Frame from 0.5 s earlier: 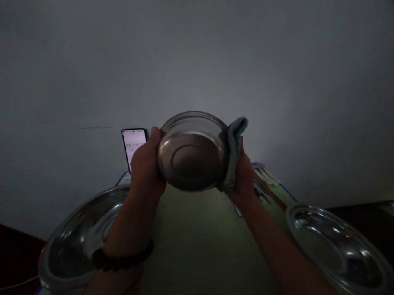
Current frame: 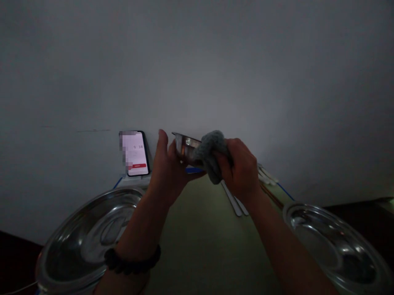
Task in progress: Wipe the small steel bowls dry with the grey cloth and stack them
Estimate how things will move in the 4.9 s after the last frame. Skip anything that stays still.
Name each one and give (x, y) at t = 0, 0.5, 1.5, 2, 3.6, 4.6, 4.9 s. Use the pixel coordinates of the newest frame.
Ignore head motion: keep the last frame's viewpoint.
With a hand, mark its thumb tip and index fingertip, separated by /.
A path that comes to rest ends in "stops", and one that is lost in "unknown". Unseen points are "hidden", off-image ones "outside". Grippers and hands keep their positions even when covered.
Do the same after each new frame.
small steel bowl: (190, 149) (196, 153) (198, 160) (201, 162) (190, 186) (194, 187) (193, 188)
grey cloth: (211, 152) (192, 190) (226, 144) (206, 162) (184, 197) (184, 203) (184, 203)
left hand: (174, 131)/(196, 140) (181, 151)/(180, 149) (184, 142)/(189, 140) (195, 147)/(200, 142) (175, 193)/(176, 190) (180, 192)/(181, 184) (178, 191)/(179, 188)
right hand: (216, 151)/(211, 151) (193, 168)/(197, 177) (236, 140)/(229, 135) (202, 166)/(200, 165) (182, 210)/(177, 211) (187, 217)/(177, 198) (182, 220)/(175, 201)

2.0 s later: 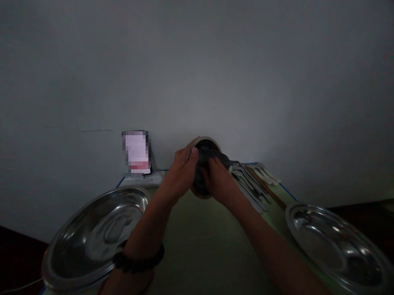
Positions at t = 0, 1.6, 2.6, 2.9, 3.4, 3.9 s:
small steel bowl: (203, 162) (192, 185) (196, 187) (195, 187) (196, 187) (198, 185)
grey cloth: (208, 162) (186, 197) (186, 203) (186, 203) (186, 204) (194, 190)
left hand: (197, 147)/(202, 142) (177, 193)/(178, 190) (182, 191)/(183, 184) (180, 191)/(181, 187) (182, 190)/(184, 187) (182, 190)/(184, 182)
right hand: (204, 166)/(202, 165) (184, 210)/(179, 211) (189, 217)/(179, 198) (184, 220)/(178, 200) (186, 217)/(180, 197) (192, 208)/(192, 185)

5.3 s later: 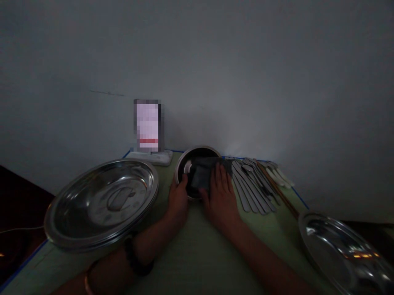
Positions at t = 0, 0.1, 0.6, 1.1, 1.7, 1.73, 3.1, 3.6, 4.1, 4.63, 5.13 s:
small steel bowl: (195, 171) (194, 171) (209, 186) (205, 170) (210, 170) (211, 168) (200, 166) (211, 170) (205, 169) (206, 170) (201, 167)
grey cloth: (206, 174) (210, 167) (217, 165) (219, 175) (222, 176) (222, 175) (216, 173) (221, 182) (231, 173) (220, 179) (226, 177)
right hand: (202, 187)/(213, 167) (209, 181)/(219, 163) (222, 166)/(219, 154) (226, 169)/(225, 167) (229, 170)/(230, 164) (228, 170)/(229, 165) (214, 173)/(213, 172) (225, 177)/(223, 170) (230, 172)/(223, 170) (231, 175)/(228, 166) (227, 172)/(223, 167)

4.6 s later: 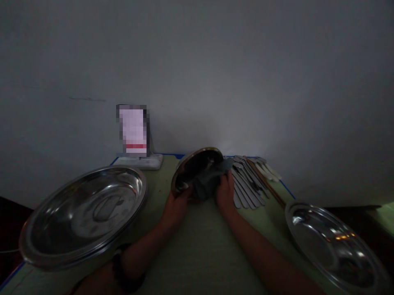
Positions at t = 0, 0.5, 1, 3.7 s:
small steel bowl: (196, 171) (191, 169) (206, 168) (215, 191)
grey cloth: (211, 179) (216, 176) (214, 176) (226, 163)
right hand: (221, 174)/(218, 166) (216, 172)/(212, 167) (215, 168)/(209, 173) (225, 166)/(227, 159)

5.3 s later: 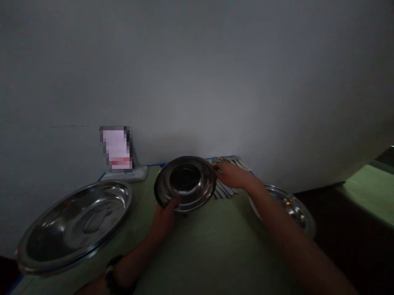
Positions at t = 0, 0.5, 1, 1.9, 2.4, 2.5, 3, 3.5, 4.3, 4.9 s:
small steel bowl: (185, 184) (201, 194) (228, 205) (287, 229) hidden hidden hidden hidden hidden hidden
stack of small steel bowls: (288, 213) (279, 207) (230, 188) (287, 223) (275, 209) stops
steel bowl with label mark: (76, 225) (76, 225) (76, 225) (76, 225) (76, 225) (76, 225) (76, 225) (88, 221) (149, 145) (127, 134)
left hand: (178, 199)/(178, 202) (194, 204)/(189, 190) unknown
right hand: (212, 173)/(212, 175) (273, 191)/(272, 188) (237, 170)/(234, 169) (272, 201)/(271, 200) (244, 181)/(245, 174) (220, 186)/(222, 178) (170, 199)/(173, 195) (170, 190)/(172, 181) (173, 138)/(171, 136) (163, 201)/(164, 192)

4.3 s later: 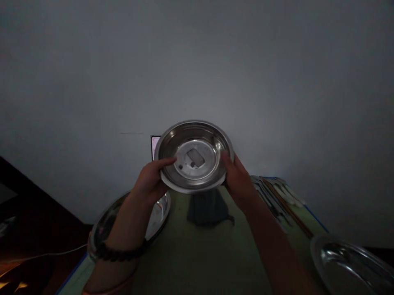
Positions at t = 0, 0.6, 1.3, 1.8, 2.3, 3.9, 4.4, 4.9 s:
grey cloth: (208, 208) (206, 199) (255, 150) (215, 168) (213, 179) (213, 200) (208, 165) (218, 163)
steel bowl with label mark: (194, 157) (177, 144) (202, 159) (222, 172) hidden (220, 166) (205, 150) (205, 149)
left hand: (174, 157)/(178, 152) (166, 147)/(171, 139) unknown
right hand: (222, 154)/(215, 149) (197, 214)/(197, 204) (264, 151)/(257, 145) (216, 170)/(214, 166) (213, 158)/(208, 158) (203, 167)/(195, 171) (209, 169)/(216, 157) (218, 160)/(224, 155)

